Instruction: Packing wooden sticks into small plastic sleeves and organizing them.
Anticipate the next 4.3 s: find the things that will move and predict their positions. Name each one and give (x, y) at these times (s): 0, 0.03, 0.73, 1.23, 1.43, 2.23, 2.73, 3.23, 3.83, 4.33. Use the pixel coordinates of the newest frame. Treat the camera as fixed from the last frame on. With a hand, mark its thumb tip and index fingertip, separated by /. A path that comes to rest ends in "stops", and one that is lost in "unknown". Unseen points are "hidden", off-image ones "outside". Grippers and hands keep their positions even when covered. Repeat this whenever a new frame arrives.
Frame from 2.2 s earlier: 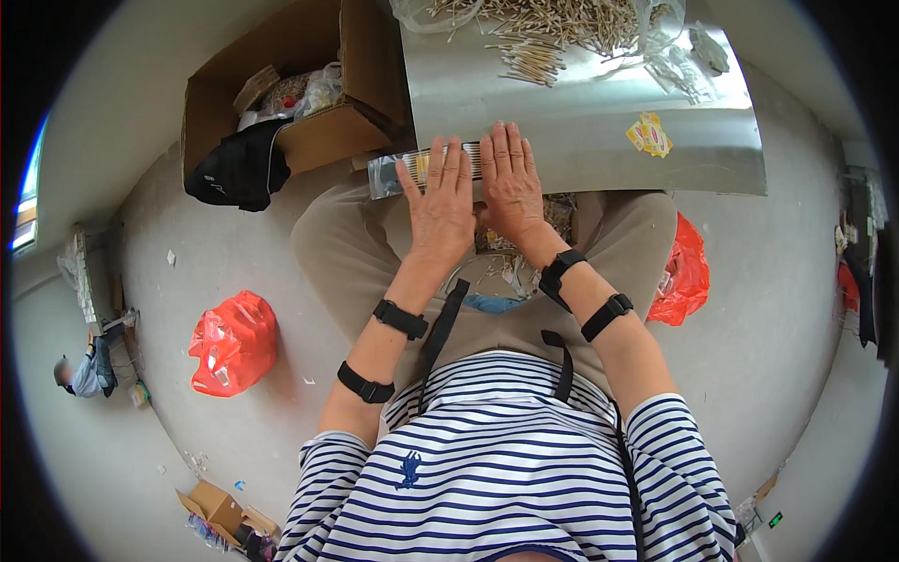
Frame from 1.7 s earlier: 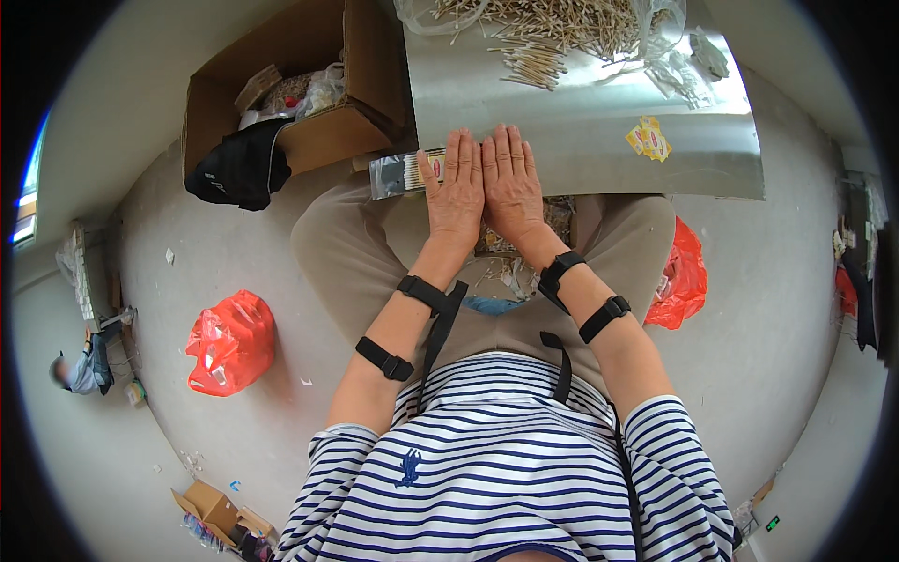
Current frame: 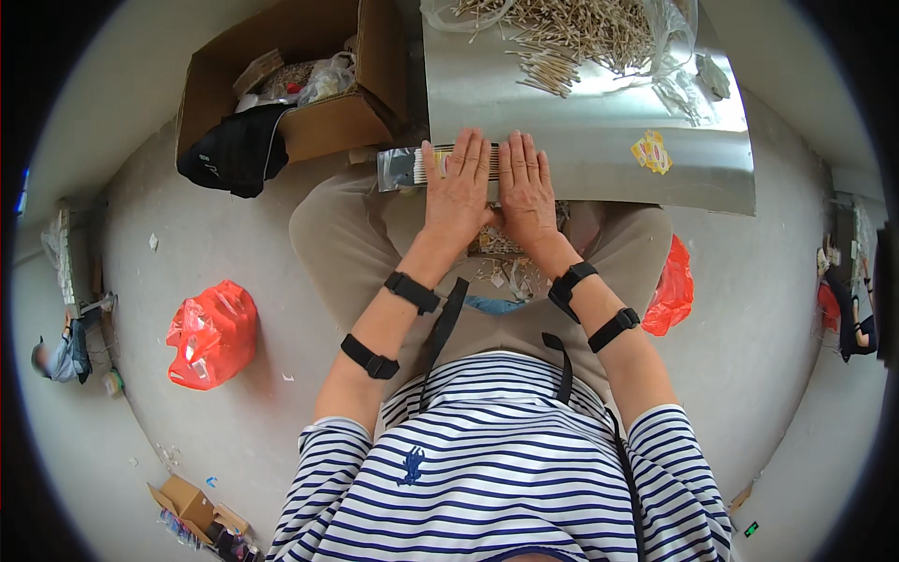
clear plastic sleeve with yellow label: (423, 166) (423, 166) (426, 165) (425, 165) (425, 165) (424, 165) (424, 165) (431, 164) (441, 169) (443, 168)
row of wooden cotton swabs: (493, 162) (493, 162) (501, 161) (499, 162) (499, 162) (496, 162) (494, 161) (491, 164) (472, 166) (465, 165)
left hand: (497, 214)/(488, 146) (494, 213)/(488, 145) (472, 188)/(488, 141) (475, 185)/(487, 142) unknown
right hand: (498, 199)/(505, 144) (498, 199)/(505, 144) (521, 175)/(521, 168) (523, 172)/(526, 169) (523, 172)/(526, 171) (507, 205)/(509, 146) (496, 192)/(503, 142) (487, 209)/(500, 145) (465, 217)/(482, 145) (449, 220)/(474, 144)

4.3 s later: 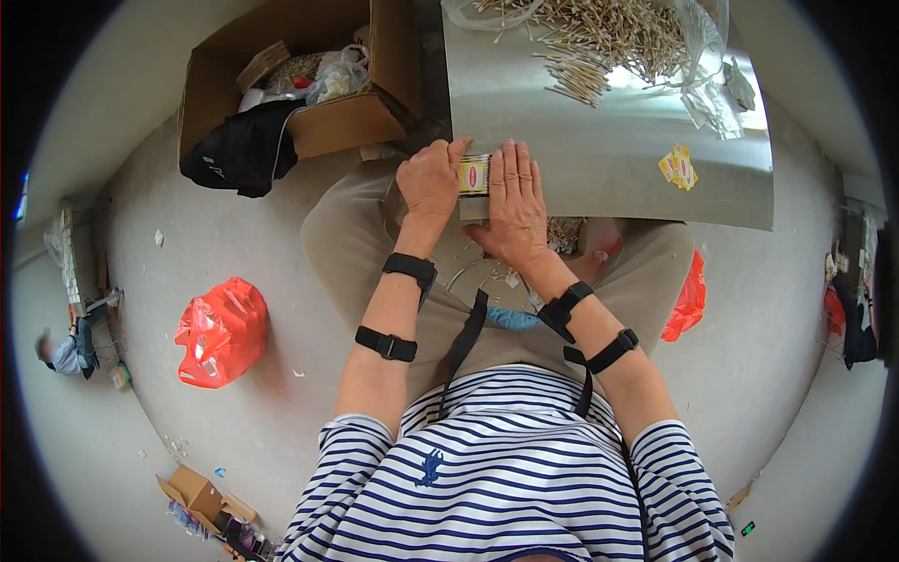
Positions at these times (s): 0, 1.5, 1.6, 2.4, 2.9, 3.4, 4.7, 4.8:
row of wooden cotton swabs: (487, 173) (491, 171) (492, 172) (471, 172) (466, 173) (464, 174) stops
left hand: (463, 138)/(447, 157) (440, 136)/(432, 154) (441, 136)/(433, 153) (440, 137)/(434, 154) (420, 138)/(422, 160) (425, 138)/(433, 160) (420, 144)/(436, 167) (420, 145)/(436, 167)
right hand: (470, 228)/(499, 151) (479, 220)/(518, 147) (477, 219)/(518, 147) (465, 226)/(492, 148) (470, 226)/(491, 148) (470, 225)/(486, 148) stops

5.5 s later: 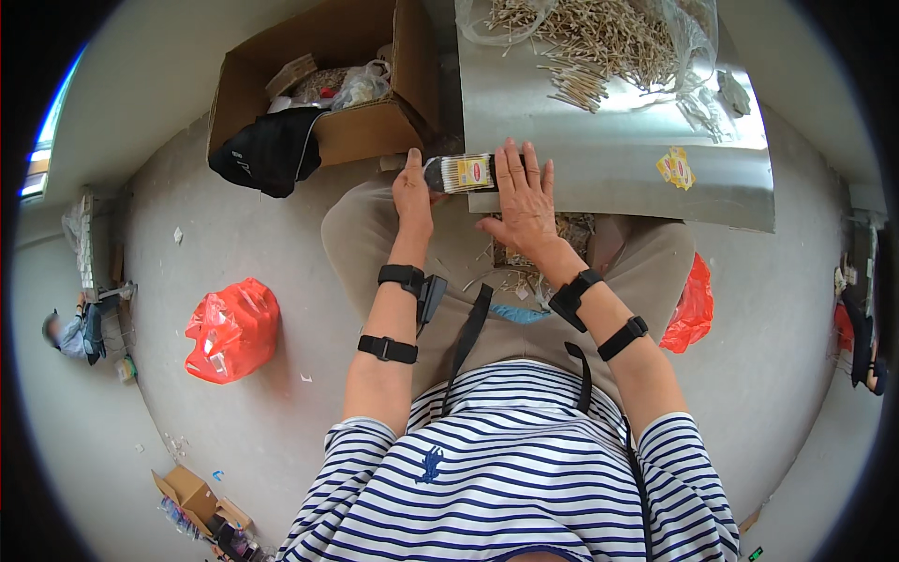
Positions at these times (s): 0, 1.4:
left hand: (415, 149)/(432, 169) (441, 151)/(444, 173)

